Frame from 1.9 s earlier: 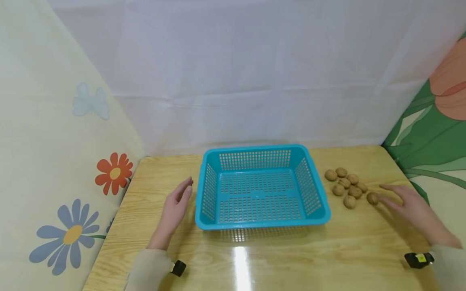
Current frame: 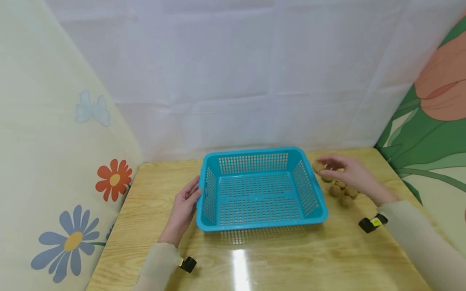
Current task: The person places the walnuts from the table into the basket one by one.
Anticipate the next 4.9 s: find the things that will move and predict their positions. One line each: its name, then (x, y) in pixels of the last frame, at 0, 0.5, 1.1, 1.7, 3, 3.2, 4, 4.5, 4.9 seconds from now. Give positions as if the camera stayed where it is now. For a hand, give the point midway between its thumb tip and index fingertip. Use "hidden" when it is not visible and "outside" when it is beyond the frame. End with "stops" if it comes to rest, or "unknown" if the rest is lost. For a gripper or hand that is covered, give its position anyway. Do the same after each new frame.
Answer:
brown walnut: (318, 167) (276, 160) (235, 179) (230, 183) stops
right hand: (310, 166) (266, 161) (226, 180) (220, 182) (285, 167) (302, 169) (347, 181) (349, 185) (350, 187)

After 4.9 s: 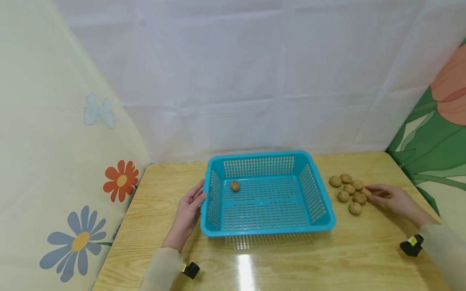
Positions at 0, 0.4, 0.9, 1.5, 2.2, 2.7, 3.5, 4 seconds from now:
brown walnut: (366, 192) (368, 194) (369, 189) (347, 178) (305, 167) (271, 167) (248, 183) (246, 185)
right hand: (359, 193) (361, 194) (362, 188) (339, 176) (296, 169) (263, 169) (238, 184) (239, 185)

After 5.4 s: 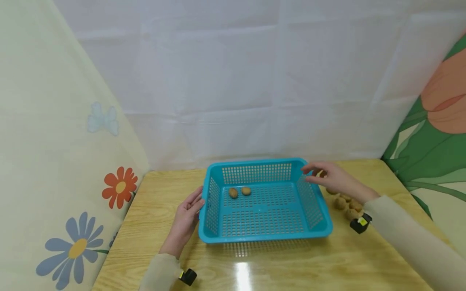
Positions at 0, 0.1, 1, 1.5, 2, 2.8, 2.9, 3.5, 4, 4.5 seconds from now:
brown walnut: (354, 191) (354, 191) (354, 191) (353, 191) (352, 191) (354, 190) (355, 190) (336, 181) (305, 174) (272, 173)
right hand: (295, 175) (304, 176) (341, 185) (345, 190) (345, 190) (348, 190) (347, 189) (330, 181) (298, 173) (264, 173)

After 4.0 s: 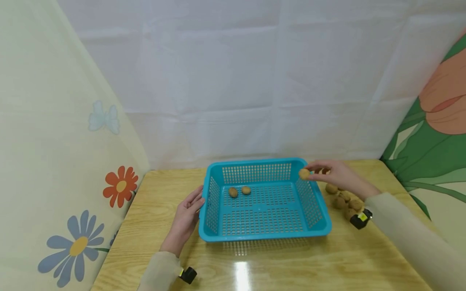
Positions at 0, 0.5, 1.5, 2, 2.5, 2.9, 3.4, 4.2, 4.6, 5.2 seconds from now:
brown walnut: (304, 174) (272, 172) (252, 192) stops
right hand: (298, 173) (263, 173) (242, 191) (250, 181) (273, 172) (299, 173) (327, 181) (350, 204) stops

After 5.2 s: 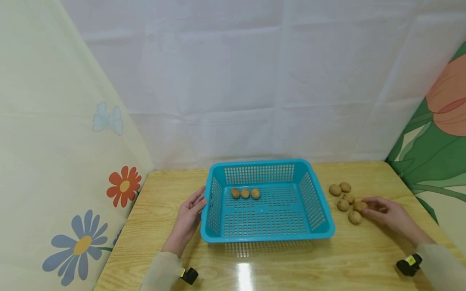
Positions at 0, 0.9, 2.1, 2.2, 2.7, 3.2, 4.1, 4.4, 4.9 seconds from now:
brown walnut: (360, 206) (344, 190) (274, 181) (270, 181) (250, 194) (243, 207) (247, 207) stops
right hand: (355, 206) (338, 188) (267, 180) (262, 180) (243, 194) (234, 206) (245, 193) (257, 185) (290, 179)

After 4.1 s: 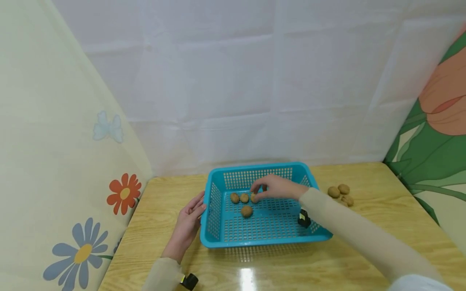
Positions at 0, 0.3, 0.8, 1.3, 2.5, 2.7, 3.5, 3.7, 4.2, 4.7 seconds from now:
brown walnut: (347, 200) (347, 200) (347, 200) (347, 200) (348, 200) (348, 201) (346, 194) (342, 191) (314, 184) (281, 183)
right hand: (244, 197) (256, 188) (288, 182) (322, 182) (339, 201) (340, 201) (338, 193) (334, 190) (306, 184) (274, 184)

